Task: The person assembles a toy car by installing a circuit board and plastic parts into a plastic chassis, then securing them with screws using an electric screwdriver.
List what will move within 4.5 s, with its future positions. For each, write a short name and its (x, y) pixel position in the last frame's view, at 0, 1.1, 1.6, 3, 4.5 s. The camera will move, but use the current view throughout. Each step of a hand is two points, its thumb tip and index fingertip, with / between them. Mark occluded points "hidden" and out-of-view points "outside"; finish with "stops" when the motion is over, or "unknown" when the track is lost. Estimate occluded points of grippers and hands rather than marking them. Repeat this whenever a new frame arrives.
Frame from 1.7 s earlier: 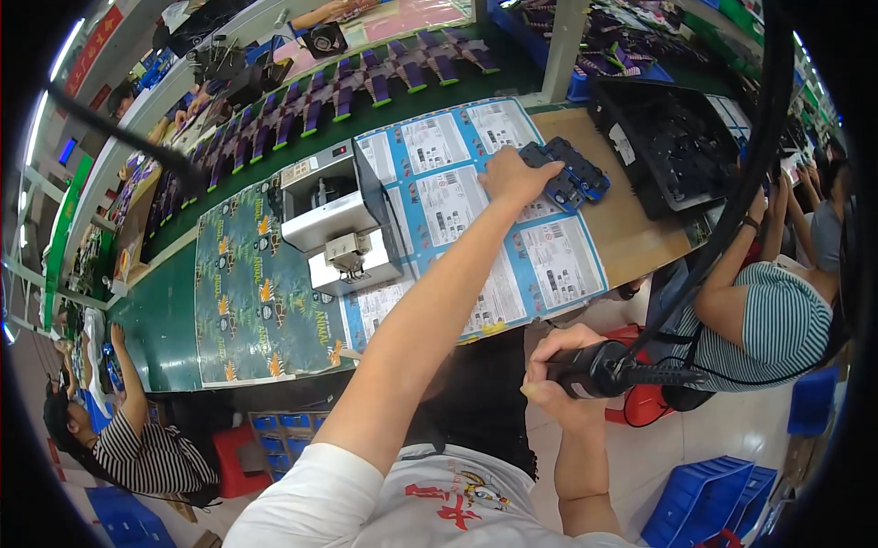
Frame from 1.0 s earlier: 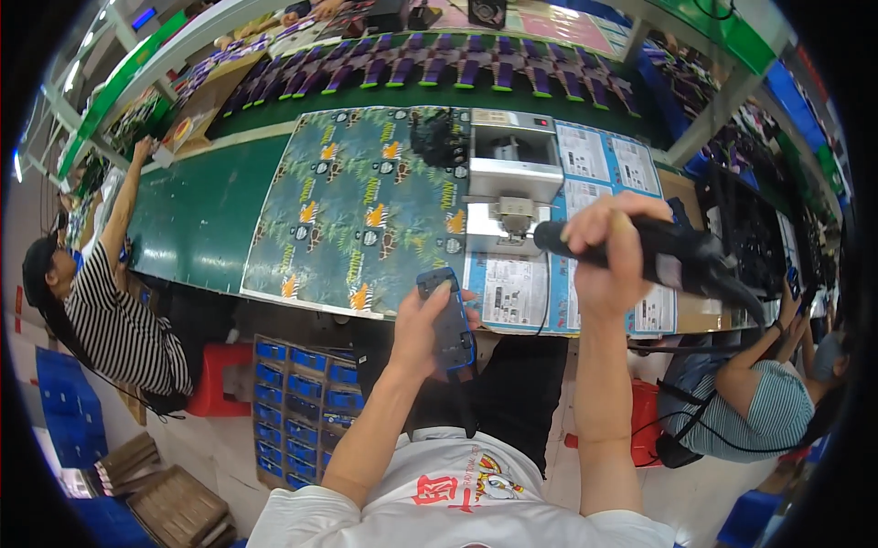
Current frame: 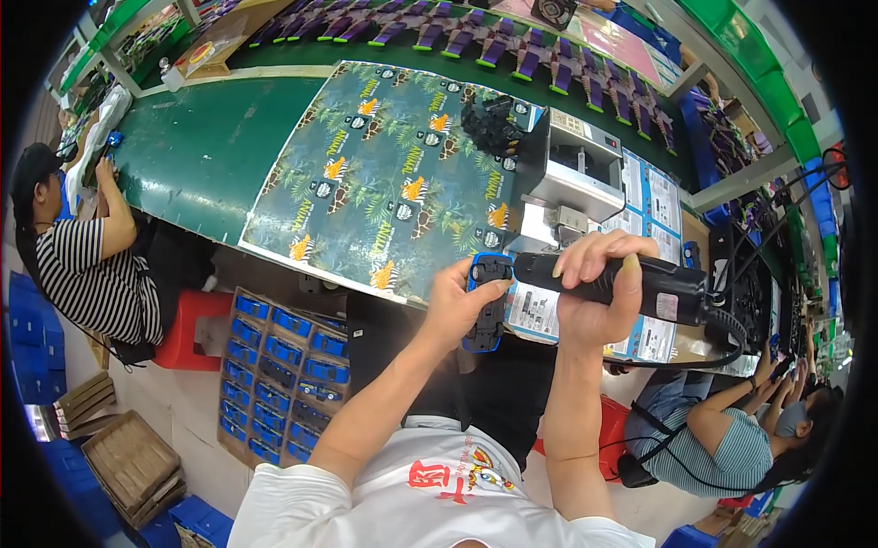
black electric screwdriver: (615, 282) (670, 292) (652, 233) (587, 319) (676, 333)
blue toy car with black chassis: (486, 301) (480, 286) (516, 289) (495, 296) (119, 120)
left hand: (506, 285)/(508, 271) (466, 256)/(465, 237) (481, 284)/(475, 245) (484, 282)/(484, 249) (546, 323)/(563, 299)
right hand: (631, 266)/(617, 252) (693, 283)/(669, 259) (623, 200)/(634, 209) (546, 322)/(550, 304) (663, 314)/(671, 311)

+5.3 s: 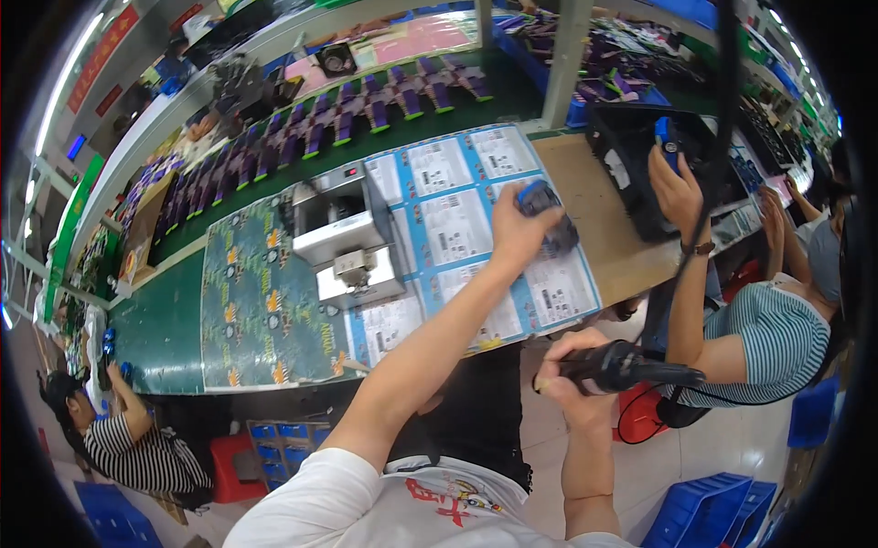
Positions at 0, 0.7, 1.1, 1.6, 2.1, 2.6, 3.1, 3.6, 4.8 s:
black electric screwdriver: (604, 367) (360, 262) (330, 245) (334, 325) (340, 338) (331, 354) (339, 254) (319, 341) (333, 345)
blue toy car with black chassis: (546, 219) (325, 370) (316, 370) (312, 376) (311, 376) (305, 379) (289, 356) (285, 353) (296, 352)
left hand: (556, 215)/(534, 201) (345, 337)/(356, 332) (356, 339)/(362, 329) (368, 343)/(370, 334) (371, 347)/(371, 334) (364, 344)/(363, 330) (337, 346)/(323, 316) (341, 340)/(325, 311) (342, 336)/(335, 313)
right hand: (534, 384)/(554, 355) (330, 246)/(337, 235) (299, 240)/(314, 239) (319, 307)/(326, 300) (313, 334)/(335, 325) (319, 355)/(330, 328) (307, 239)/(320, 236) (308, 329)/(313, 317) (299, 362)/(310, 354)

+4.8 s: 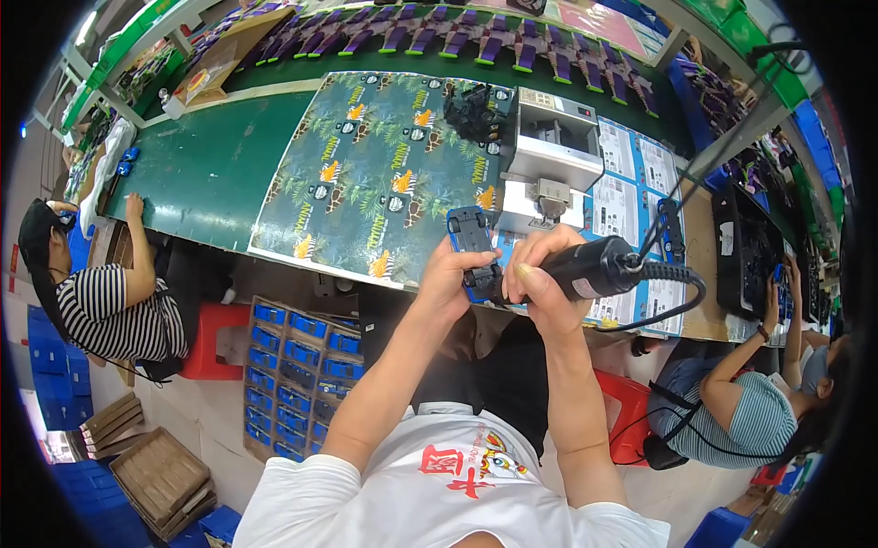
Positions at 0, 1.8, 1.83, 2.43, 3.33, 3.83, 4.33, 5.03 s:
black electric screwdriver: (579, 271) (695, 376) (697, 374) (661, 297) (658, 238) (615, 183) (603, 256) (596, 266)
blue toy car with black chassis: (475, 255) (135, 154) stops
blue toy car with black chassis: (671, 230) (680, 238) (680, 238) (585, 314) (516, 310) (497, 290) (495, 294) (502, 299)
left hand: (488, 255)/(482, 228) (670, 232)/(645, 210) (671, 233)/(647, 214) (560, 299)/(561, 282) (519, 286)/(523, 282) (510, 276)/(513, 273) (519, 281)/(521, 273) (520, 285)/(521, 274)
right hand: (515, 272)/(531, 268) (656, 366)/(673, 352) (658, 365)/(674, 352) (648, 276)/(659, 273) (646, 206)/(656, 195) (580, 154)/(593, 160) (582, 236)/(585, 232) (559, 249)/(573, 249)

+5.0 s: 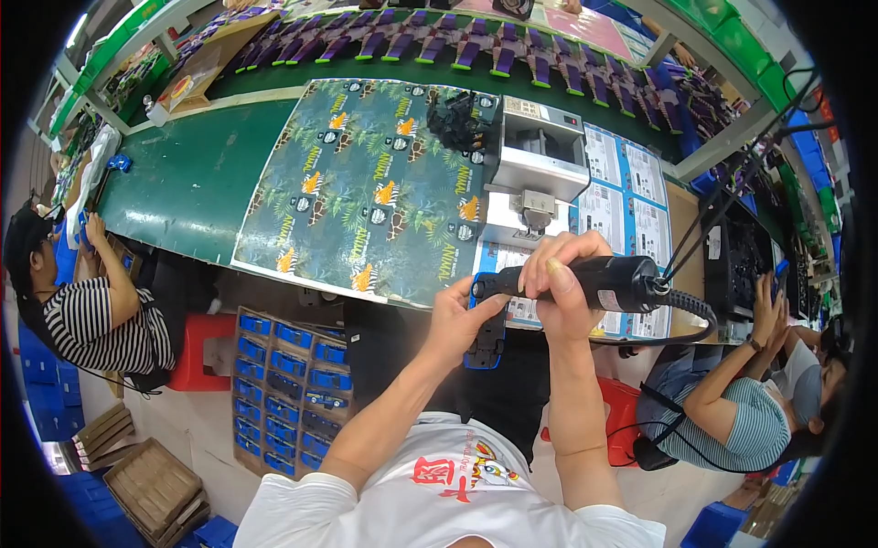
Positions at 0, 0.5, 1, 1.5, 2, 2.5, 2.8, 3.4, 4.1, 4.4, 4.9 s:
black electric screwdriver: (583, 284) (623, 208) (597, 261) (548, 270) (553, 275) (571, 298) (637, 290) (658, 302) (695, 367) (688, 355) (654, 318)
blue toy car with black chassis: (486, 321) (431, 270) (424, 266) (429, 270) (438, 265) (468, 282) (436, 244) (199, 144) (199, 144) hidden hidden
blue toy car with black chassis: hidden hidden hidden (645, 239) (645, 239) (645, 239) (645, 239) (645, 239) (641, 255) (541, 327) (478, 339)
left hand: (505, 298)/(506, 286) (457, 254)/(449, 230) (462, 257)/(450, 222) (465, 260)/(453, 227) (464, 256)/(456, 235) (452, 237)/(465, 235) (457, 268)/(455, 204) (512, 332)/(525, 316) (651, 256)/(634, 231) (554, 296)/(555, 293) (489, 298)/(499, 309)
right hand: (545, 266)/(559, 266) (599, 174)/(608, 173) (593, 237)/(588, 231) (513, 258)/(520, 258) (503, 271)/(518, 271) (524, 297)/(537, 286) (626, 265)/(632, 260) (649, 281)/(656, 276) (682, 352)/(688, 342) (693, 341)/(691, 331) (670, 301)/(659, 288)

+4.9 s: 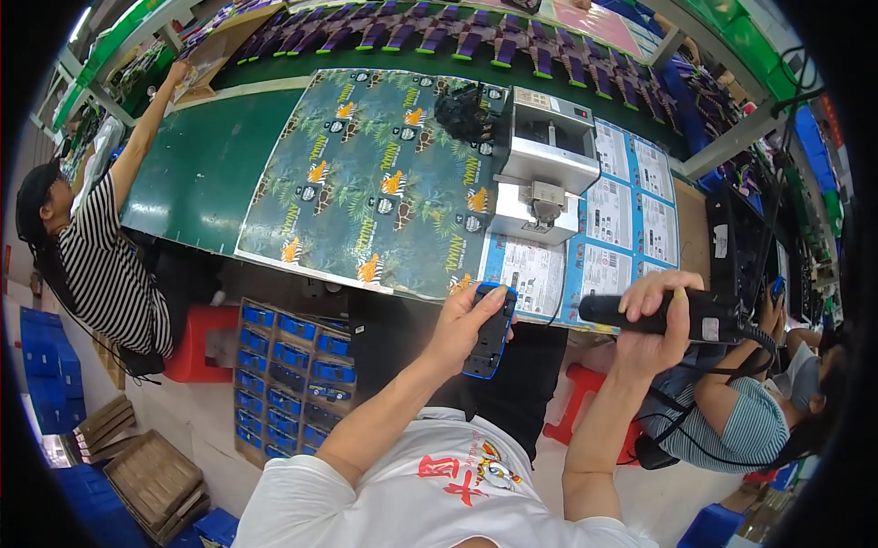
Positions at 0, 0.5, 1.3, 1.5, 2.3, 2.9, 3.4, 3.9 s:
black electric screwdriver: (665, 312) (646, 264) (632, 224) (612, 267) (581, 274) (666, 215) (617, 202) (590, 286)
blue toy car with black chassis: (487, 332) (479, 324) (477, 307) (473, 309) (483, 311) (471, 266) stops
left hand: (499, 289)/(508, 301) (491, 291)/(498, 292) (493, 283)/(492, 274) (496, 284)/(497, 277) (501, 291)/(502, 279) (468, 252)/(471, 230) (481, 269)/(474, 229) (485, 271)/(478, 234)
right hand: (682, 296)/(671, 282) (667, 242)/(658, 229) (618, 190)/(618, 189) (612, 244)/(610, 234) (530, 254)/(550, 254) (653, 183)/(654, 177) (595, 170)/(598, 179) (566, 271)/(563, 268)

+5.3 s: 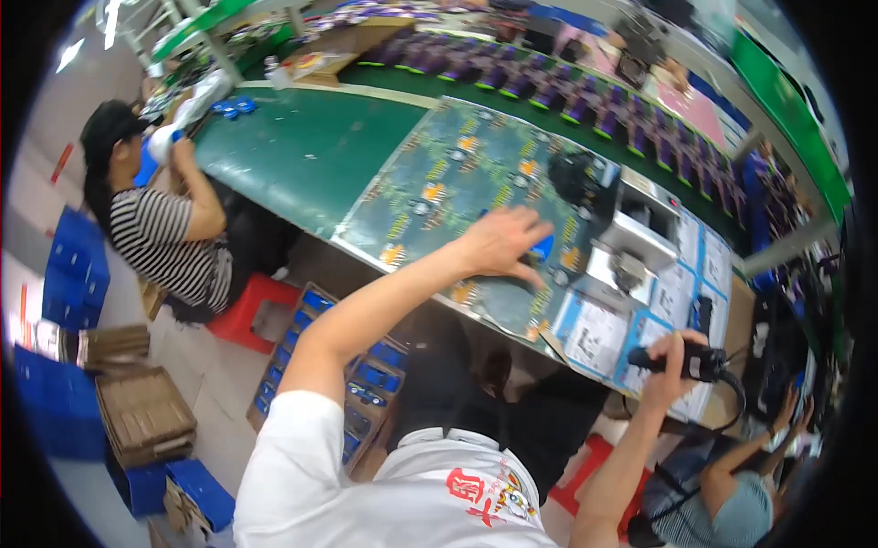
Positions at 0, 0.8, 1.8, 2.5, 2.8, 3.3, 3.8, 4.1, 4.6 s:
black electric screwdriver: (679, 360) (694, 397) (696, 409) (684, 380) (707, 303) (685, 279) (653, 307) (638, 307) (637, 311)
blue toy car with black chassis: (528, 241) (300, 133) hidden hidden hidden hidden hidden hidden hidden
blue toy car with black chassis: (701, 318) (701, 318) (560, 390) (522, 375) (534, 365) (537, 330) stops
left hand: (536, 274)/(539, 222) (646, 356)/(656, 330) (566, 351)/(571, 368) (537, 340)/(542, 354) (544, 323)/(550, 338) (556, 301)/(555, 302) (562, 312)/(562, 304) stops
right hand: (676, 339)/(680, 336) (687, 381)/(698, 377) (708, 401)/(704, 392) (705, 371)/(696, 357) (713, 276)/(715, 271) (681, 249)/(684, 251) (650, 286)/(651, 280) (607, 286)/(620, 288) (605, 289)/(619, 290)

